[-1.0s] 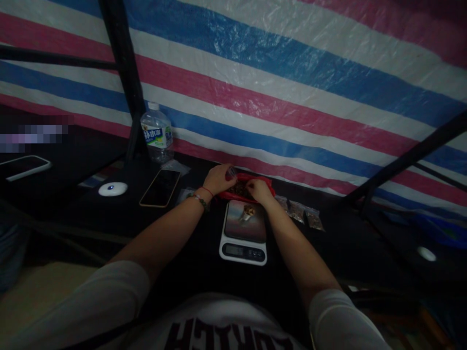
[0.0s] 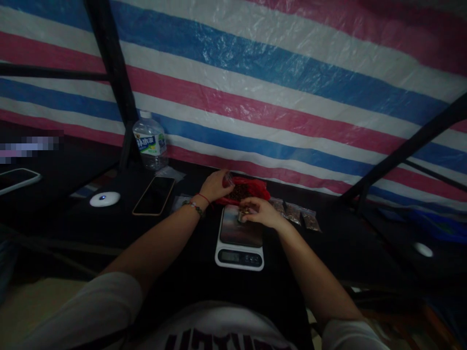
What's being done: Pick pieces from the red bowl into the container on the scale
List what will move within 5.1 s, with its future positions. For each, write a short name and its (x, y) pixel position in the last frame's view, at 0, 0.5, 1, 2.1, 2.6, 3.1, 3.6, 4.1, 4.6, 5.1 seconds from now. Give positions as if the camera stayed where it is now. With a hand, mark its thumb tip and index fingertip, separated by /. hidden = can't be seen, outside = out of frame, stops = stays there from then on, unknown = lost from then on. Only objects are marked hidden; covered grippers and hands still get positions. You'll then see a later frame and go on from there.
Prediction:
small clear plastic bag: (228, 180) (228, 179) (233, 183) hidden (228, 179) (218, 171) (221, 173) (224, 176) (217, 169) (221, 178)
pinch of dried brown pieces: (245, 210) (245, 193) (238, 182) hidden hidden hidden hidden hidden hidden hidden
left hand: (233, 186)/(231, 173) (232, 186)/(231, 175) (239, 190)/(238, 180) unknown
right hand: (242, 220)/(239, 207) (242, 201)/(243, 187) (239, 185)/(238, 175) (247, 209)/(242, 201) (244, 182)/(242, 182) (222, 207)/(220, 210) (220, 199)/(217, 201) (233, 182)/(234, 183) (237, 209)/(234, 200) (224, 199)/(224, 187)

